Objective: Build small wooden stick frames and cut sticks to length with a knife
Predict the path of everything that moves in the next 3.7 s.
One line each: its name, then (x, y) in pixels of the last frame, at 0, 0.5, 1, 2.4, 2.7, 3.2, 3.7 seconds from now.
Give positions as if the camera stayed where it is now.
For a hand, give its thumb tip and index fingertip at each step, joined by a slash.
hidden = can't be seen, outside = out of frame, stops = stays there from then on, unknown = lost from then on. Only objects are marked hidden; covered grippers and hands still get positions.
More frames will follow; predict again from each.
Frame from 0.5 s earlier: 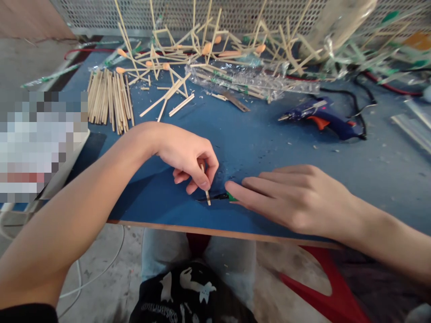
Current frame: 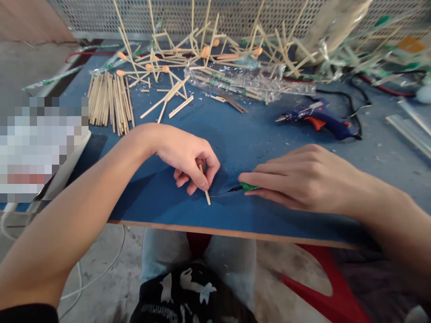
green-handled craft knife: (247, 187) (246, 187) (245, 188) (228, 194) (226, 196) (239, 192) (229, 196)
right hand: (255, 190)/(242, 181) (253, 189)/(240, 179) (254, 190)/(240, 181) (239, 197)/(229, 186) (239, 198)/(229, 186) (242, 199)/(233, 188) (242, 200)/(233, 187)

